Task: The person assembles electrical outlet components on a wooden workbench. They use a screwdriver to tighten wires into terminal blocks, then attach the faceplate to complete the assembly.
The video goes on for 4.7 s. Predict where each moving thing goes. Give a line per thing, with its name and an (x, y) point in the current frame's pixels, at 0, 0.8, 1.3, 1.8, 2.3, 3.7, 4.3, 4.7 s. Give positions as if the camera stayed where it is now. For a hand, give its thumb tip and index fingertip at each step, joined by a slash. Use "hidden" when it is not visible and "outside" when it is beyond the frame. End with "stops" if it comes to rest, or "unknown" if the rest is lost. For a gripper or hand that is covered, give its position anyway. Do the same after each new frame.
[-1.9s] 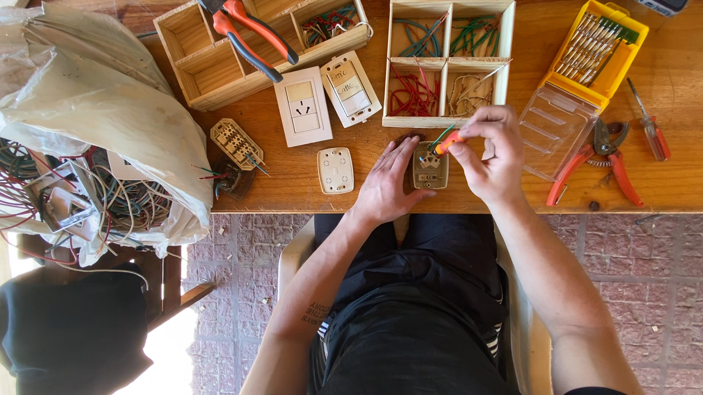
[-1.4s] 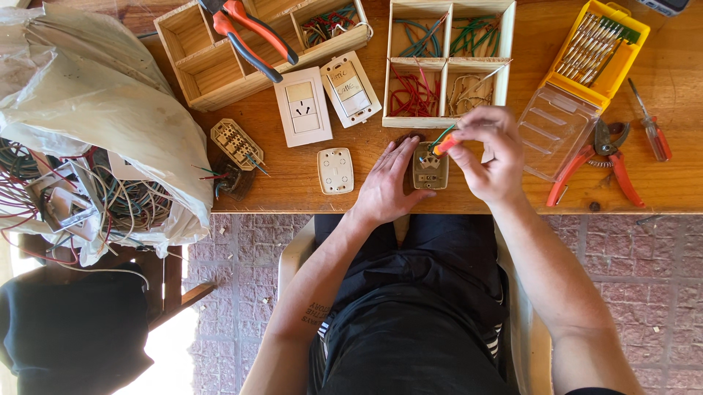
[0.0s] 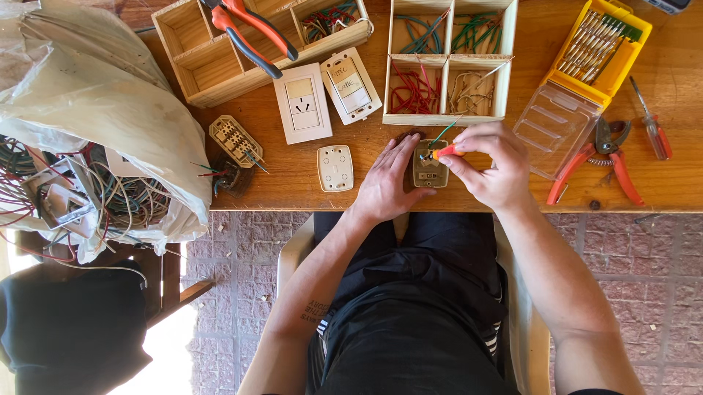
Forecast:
orange-red precision screwdriver: (446, 151) (453, 157) (453, 154) (443, 155) (438, 143) (441, 142) (488, 149) (509, 122)
right hand: (443, 150)/(456, 147) (441, 148)/(462, 151) (441, 144)/(463, 148) (432, 152)/(436, 147) (446, 139)/(440, 129) (454, 137)/(442, 126) (458, 155)/(464, 137) (484, 103)/(485, 103)

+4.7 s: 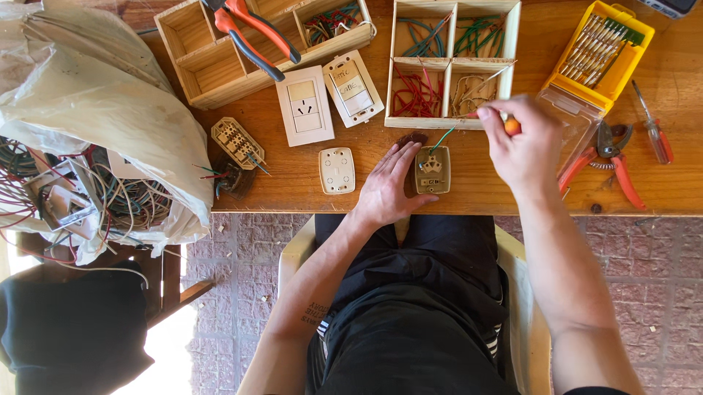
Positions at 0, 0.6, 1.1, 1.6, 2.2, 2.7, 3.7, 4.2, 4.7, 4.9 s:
orange-red precision screwdriver: (511, 126) (480, 141) (524, 87) (491, 84) (457, 123) (431, 154) (447, 42) (485, 149) hidden hidden
beige outlet housing: (433, 170) (430, 169) (438, 179) (434, 169) (432, 173) (417, 161) (428, 167) (423, 162) (424, 165) (428, 168)
short green wire: (445, 136) (441, 135) (510, 58) hidden hidden hidden hidden hidden hidden hidden
left hand: (437, 201)/(418, 144) (438, 201)/(414, 142) (440, 210)/(424, 155) (439, 202)/(417, 143) (441, 199)/(416, 143) (427, 185)/(397, 135) (434, 194)/(412, 143) (429, 189)/(408, 145) (341, 191)/(335, 175) (347, 193)/(339, 176)
right hand: (486, 106)/(487, 107) (454, 139)/(459, 139) (499, 61)/(495, 62) (459, 73)/(467, 71) (420, 170)/(420, 160) (405, 143)/(404, 140) (425, 37)/(430, 7) (455, 139)/(455, 137) (436, 185)/(433, 178) (431, 191)/(431, 185)

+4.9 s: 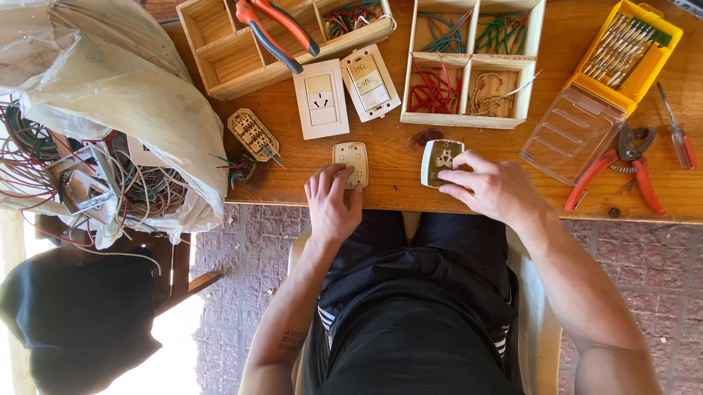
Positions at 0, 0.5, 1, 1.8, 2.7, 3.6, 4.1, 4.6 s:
orange-red precision screwdriver: hidden hidden (472, 185) (468, 176) (465, 187) (455, 195) (465, 193) (462, 190)
cream outlet back plate: (350, 163) (350, 163) (355, 166) (435, 161) (425, 170) (429, 169) hidden hidden
left hand: (359, 186)/(352, 169) (434, 188)/(434, 151) (369, 183)/(357, 145) (445, 195)/(438, 143) (418, 169)/(409, 156) (428, 175)/(425, 167) (433, 174)/(425, 153) (425, 173)/(422, 153)
right hand: (444, 187)/(445, 181) (451, 184)/(453, 182) (451, 180)/(449, 172) (443, 194)/(455, 135) (438, 196)/(447, 146) (434, 199)/(437, 165) (437, 201)/(443, 156) (439, 200)/(443, 153)

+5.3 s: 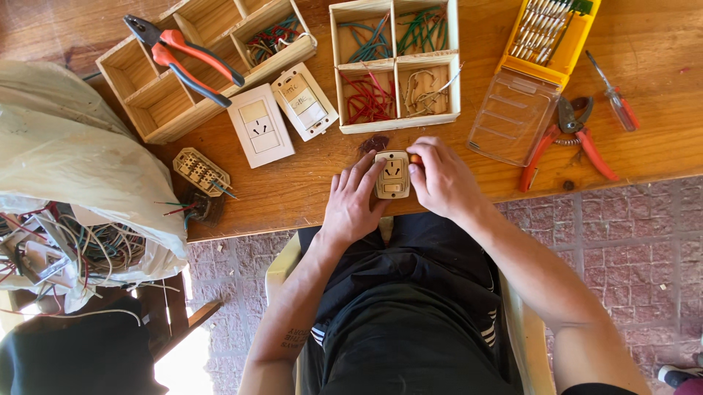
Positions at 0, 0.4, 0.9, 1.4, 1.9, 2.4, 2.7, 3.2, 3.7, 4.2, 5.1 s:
orange-red precision screwdriver: (415, 159) (434, 161) (434, 161) (434, 161) (434, 161) (434, 161) (434, 161) (434, 161) (434, 161) (434, 161) (427, 161)
small metal screw: hidden hidden hidden hidden (492, 131) (443, 201) (431, 189) (412, 169) (394, 151) stops
small metal screw: hidden hidden hidden hidden hidden hidden hidden hidden (420, 188) (393, 193) (390, 197)
left hand: (387, 203)/(383, 158) (392, 201)/(385, 156) (395, 199)/(385, 155) (394, 199)/(386, 156) (398, 198)/(381, 157) (446, 205)/(451, 194) (389, 154)/(396, 150) (391, 149)/(399, 145) (385, 185)/(386, 148) (387, 197)/(375, 157) (388, 198)/(378, 160)
right hand: (410, 167)/(407, 149) (488, 141)/(485, 138) (481, 143)/(478, 140) (483, 145)/(491, 147) (495, 135)/(497, 132) (449, 207)/(445, 211) (486, 148)/(480, 147) (487, 152)/(472, 144) (427, 188)/(419, 186) (405, 191)/(403, 189) (424, 169)/(428, 149)

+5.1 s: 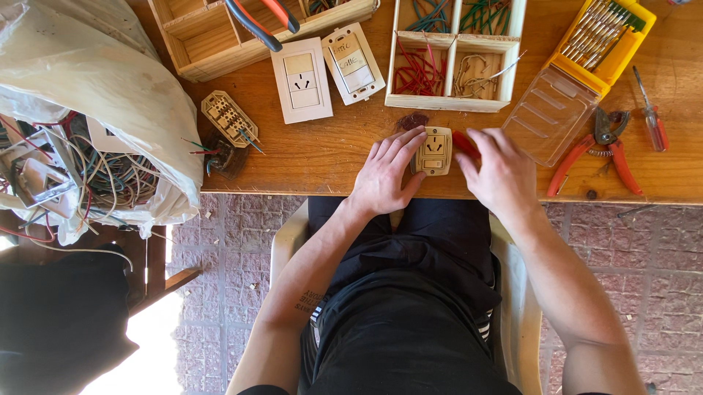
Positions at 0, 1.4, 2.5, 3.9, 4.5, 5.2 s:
orange-red precision screwdriver: (466, 146) (450, 174) (454, 177) (443, 179) (448, 173) (450, 175)
left hand: (423, 175)/(425, 133) (427, 178)/(429, 138) (431, 180)/(439, 161) (441, 174)/(439, 165) stops
right hand: (462, 154)/(469, 134) (444, 177)/(451, 162) (432, 175)/(461, 163) (454, 190)/(434, 176) (441, 182)/(459, 169) (451, 186)/(455, 166)

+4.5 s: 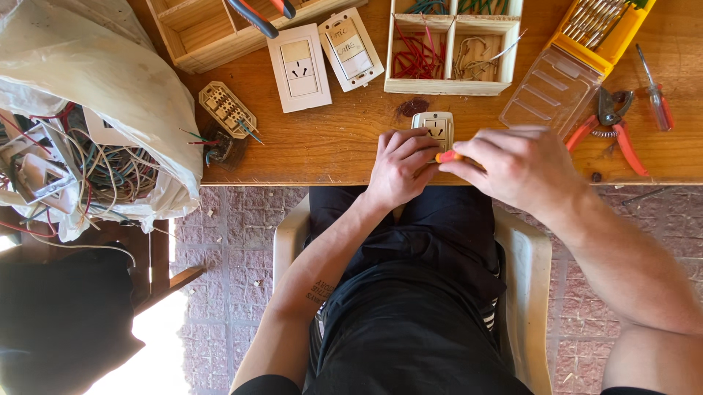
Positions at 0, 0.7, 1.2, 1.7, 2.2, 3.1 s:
orange-red precision screwdriver: (449, 157) (451, 158) (449, 158) (444, 162) (449, 155) (458, 142)
right hand: (442, 167)/(461, 152) (452, 170)/(457, 150) (452, 169)/(468, 153) (446, 172)/(472, 169) (438, 161)/(473, 164) (460, 149)/(476, 143)

